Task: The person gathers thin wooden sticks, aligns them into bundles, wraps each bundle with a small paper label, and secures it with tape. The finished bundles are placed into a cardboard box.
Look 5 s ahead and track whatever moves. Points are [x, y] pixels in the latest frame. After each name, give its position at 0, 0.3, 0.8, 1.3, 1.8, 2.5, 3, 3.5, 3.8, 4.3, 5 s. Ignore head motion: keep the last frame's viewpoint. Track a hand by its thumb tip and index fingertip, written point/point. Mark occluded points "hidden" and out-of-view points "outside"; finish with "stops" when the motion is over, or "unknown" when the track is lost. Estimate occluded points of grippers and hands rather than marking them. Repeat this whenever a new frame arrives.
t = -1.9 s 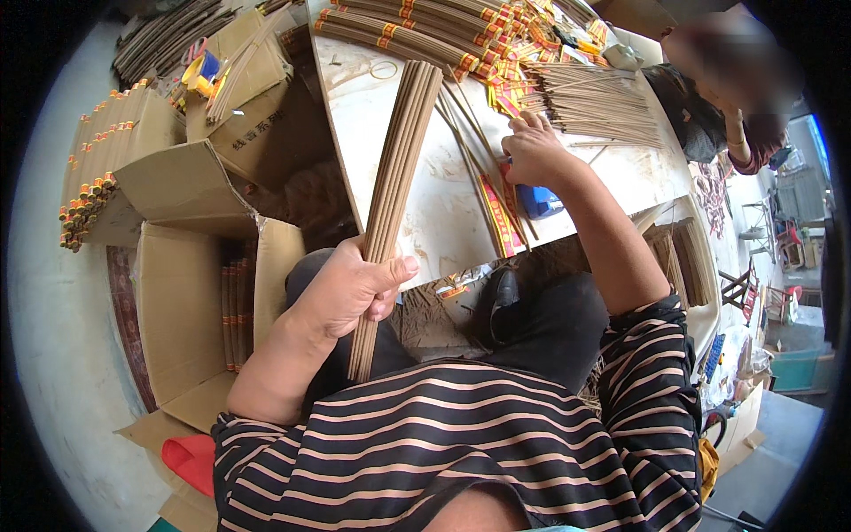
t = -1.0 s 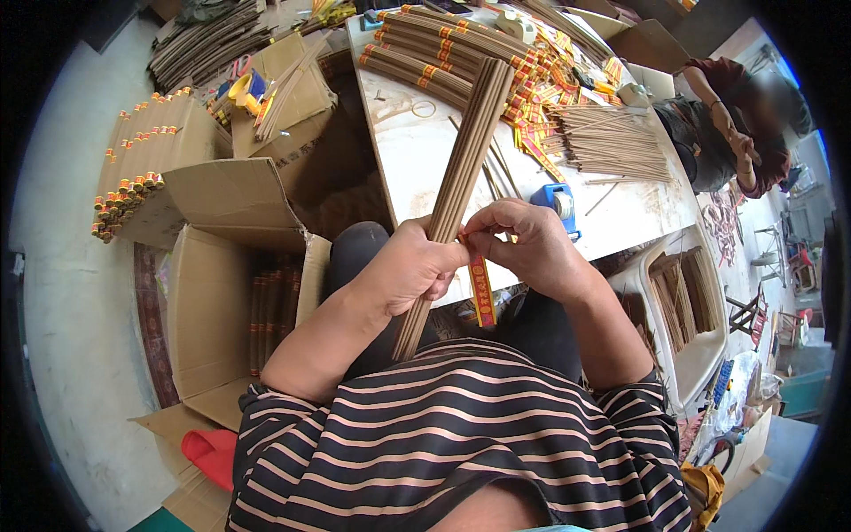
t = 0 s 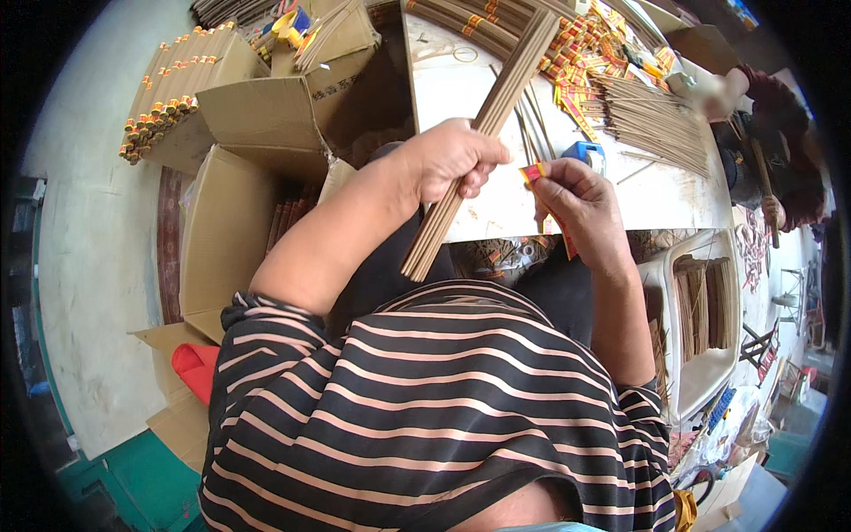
bundle of thin wooden sticks: [479, 144] [491, 174] [500, 185] [495, 188] [512, 187] [528, 188] [502, 159] [484, 154] [473, 158] [472, 174] [474, 187]
red and yellow paper label: [541, 193] [512, 187] [498, 190] [500, 188] [520, 214] [521, 218] [514, 150] [497, 145] [479, 157] [478, 174] [483, 191]
left hand: [513, 154]/[495, 159] [513, 204]/[505, 202] [515, 226]/[518, 216] [509, 219]/[516, 195] [510, 181]/[520, 207] [508, 188]/[522, 211] [505, 130]/[514, 158] [495, 123]/[500, 151] [482, 134]/[482, 164] [478, 152]/[482, 176] [479, 166]/[483, 192]
right hand: [538, 180]/[531, 177] [522, 186]/[517, 190] [502, 191]/[507, 207] [501, 187]/[507, 202] [511, 201]/[515, 216] [515, 217]/[520, 228] [512, 150]/[518, 169] [498, 144]/[506, 164] [479, 157]/[485, 174] [481, 172]/[489, 189] [482, 188]/[496, 202]

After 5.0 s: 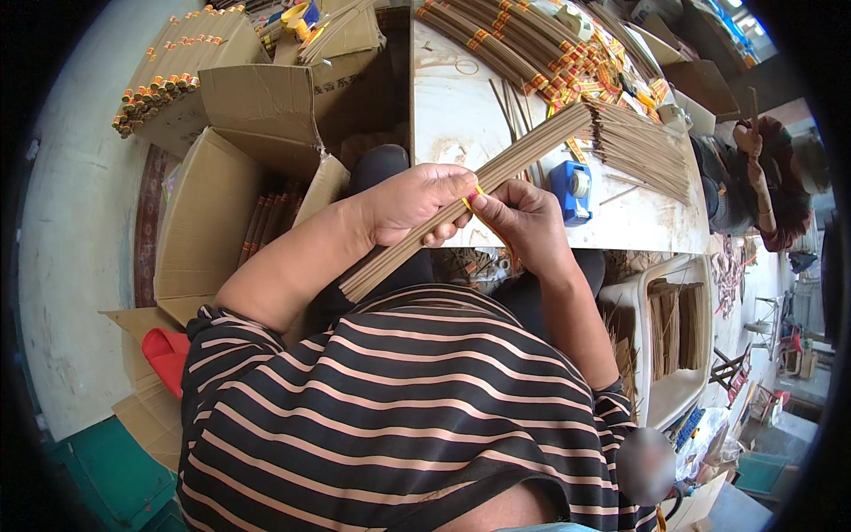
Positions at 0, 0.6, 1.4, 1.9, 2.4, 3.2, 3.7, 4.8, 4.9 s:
bundle of thin wooden sticks: [467, 194] [469, 194] [499, 189] [525, 220] [542, 233] [552, 244] [521, 212] [526, 199] [526, 193]
red and yellow paper label: [475, 199] [474, 201] [487, 210] [502, 240] [508, 263] [515, 270] [495, 236] [492, 230] [496, 223]
left hand: [474, 175]/[475, 200] [474, 181]/[475, 207] [485, 210]/[489, 196] [499, 229]/[519, 203] [499, 245]/[491, 175] [511, 240]/[508, 284] [487, 220]/[495, 255] [491, 249]/[502, 187] [485, 244]/[500, 179]
right hand: [474, 196]/[486, 211] [475, 198]/[489, 206] [493, 221]/[479, 214] [506, 245]/[492, 226] [507, 273]/[494, 244] [511, 291]/[495, 200] [504, 221]/[509, 206] [503, 211]/[508, 207] [505, 202]/[510, 202]

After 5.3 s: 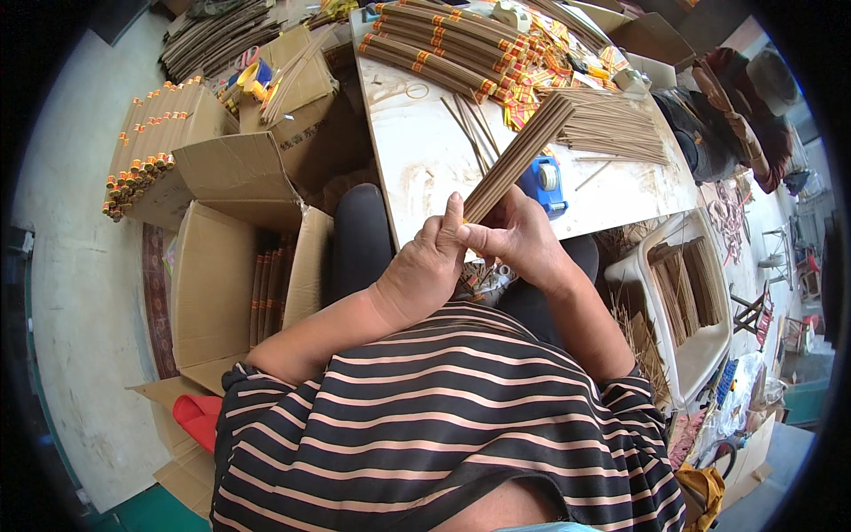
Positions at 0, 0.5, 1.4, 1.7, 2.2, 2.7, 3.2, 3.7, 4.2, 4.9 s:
bundle of thin wooden sticks: [484, 199] [479, 197] [490, 205] [499, 183] [523, 173] [539, 152] stops
red and yellow paper label: [461, 231] [460, 228] [466, 238] [488, 202] [522, 177] [545, 145] [543, 144] [544, 143] [544, 143] [533, 154]
left hand: [463, 249]/[454, 192] [466, 252]/[453, 188] [469, 233]/[487, 232] [490, 194]/[499, 207] [525, 172]/[527, 185] [549, 140]/[555, 156] [550, 141]/[554, 155] [550, 139]/[555, 154] [551, 139]/[554, 154] [536, 155]/[540, 163]
right hand: [459, 225]/[473, 202] [467, 226]/[469, 201] [476, 251]/[491, 206] [534, 188]/[534, 182] [551, 203]/[552, 211] [546, 200]/[546, 205] [560, 216]/[558, 217] [554, 217]/[551, 224] [550, 221]/[548, 228] [585, 197]/[578, 209]

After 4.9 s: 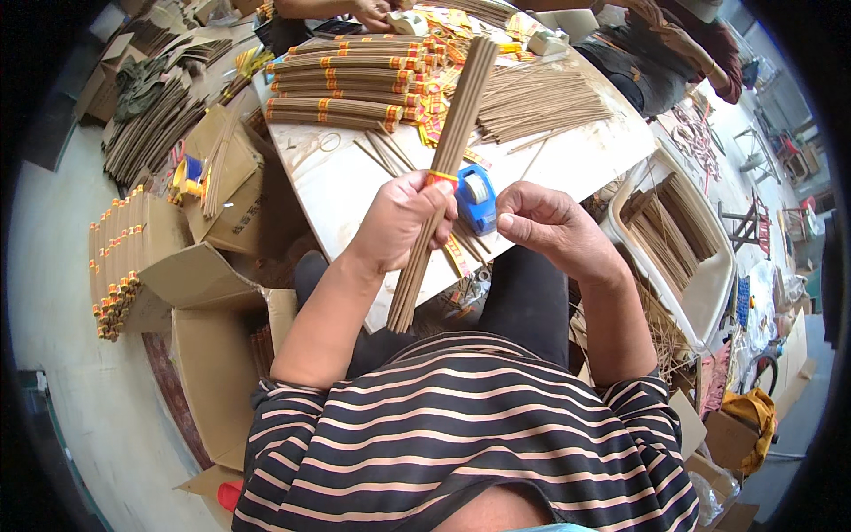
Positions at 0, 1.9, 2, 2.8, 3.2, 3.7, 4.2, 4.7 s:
bundle of thin wooden sticks: [441, 181] [458, 232] [458, 232] [447, 223] [431, 222] stops
red and yellow paper label: [441, 182] [448, 252] [448, 252] [442, 255] [431, 251] [434, 262] [436, 264] [432, 275]
left hand: [443, 184]/[454, 188] [465, 268]/[470, 253] [464, 267]/[470, 255] [426, 242]/[461, 231] [410, 237]/[448, 227] [412, 244]/[453, 225] [412, 245]/[458, 231] [406, 255]/[457, 235]
right hand: [500, 220]/[500, 231] [460, 259]/[477, 244] [460, 261]/[474, 245] [452, 261]/[472, 234] [459, 251]/[457, 239] [447, 264]/[455, 266] [445, 262]/[462, 260] [436, 279]/[455, 263]

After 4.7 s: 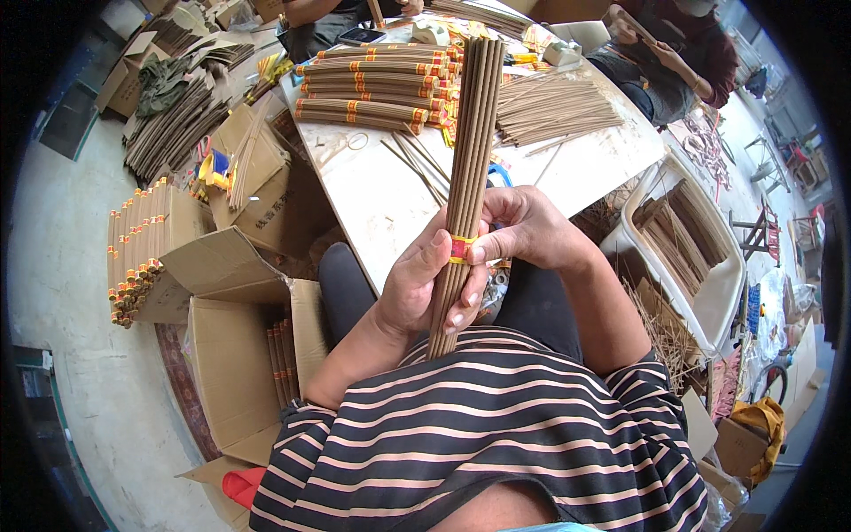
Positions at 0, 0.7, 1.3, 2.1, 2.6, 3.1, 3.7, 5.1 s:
bundle of thin wooden sticks: [465, 202] [448, 206] [348, 204] [350, 182] [351, 191] [377, 206] [369, 222] [387, 215]
red and yellow paper label: [460, 250] [443, 274] [358, 228] [388, 229] [398, 239] [409, 251] [398, 255] [395, 241]
left hand: [438, 228]/[484, 214] [407, 257]/[468, 204] [340, 228]/[374, 211] [346, 171]/[339, 129] [362, 150]/[350, 149] [344, 121]/[349, 166] [310, 113]/[324, 136] [380, 243]/[406, 210]
right hand: [464, 254]/[481, 243] [455, 247]/[439, 248] [449, 233]/[456, 220] [392, 271]/[405, 252] [368, 265]/[377, 240] [386, 279]/[390, 263] [411, 262]/[395, 249] [410, 249]/[412, 233]

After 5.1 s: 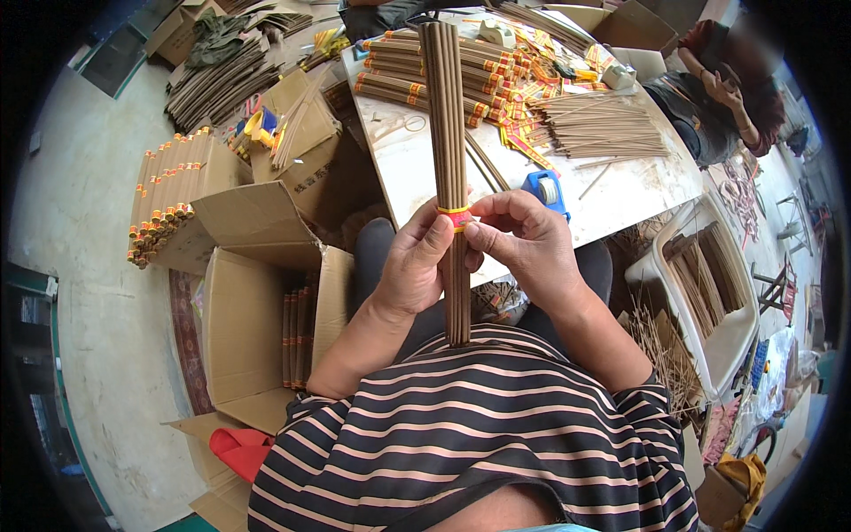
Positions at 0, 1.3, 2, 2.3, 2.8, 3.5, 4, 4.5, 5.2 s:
bundle of thin wooden sticks: [452, 193] [447, 178] [441, 178] [442, 179] [431, 171] [432, 155] [440, 181] [437, 182] [437, 207]
red and yellow paper label: [455, 219] [452, 205] [447, 196] [448, 197] [437, 185] hidden hidden hidden hidden
left hand: [443, 217]/[469, 192] [447, 209]/[459, 185] [433, 197]/[453, 179] [436, 197]/[460, 182] [422, 187]/[454, 168] [464, 138]/[447, 129] [475, 133]/[455, 127] [468, 123]/[448, 126] [449, 136]/[429, 144]
right hand: [469, 230]/[472, 216] [470, 222]/[475, 206] [472, 235]/[464, 194] [464, 246]/[453, 211] [450, 262]/[453, 214] [425, 211]/[432, 176] [424, 219]/[423, 196] [419, 217]/[423, 198] [411, 243]/[423, 234]

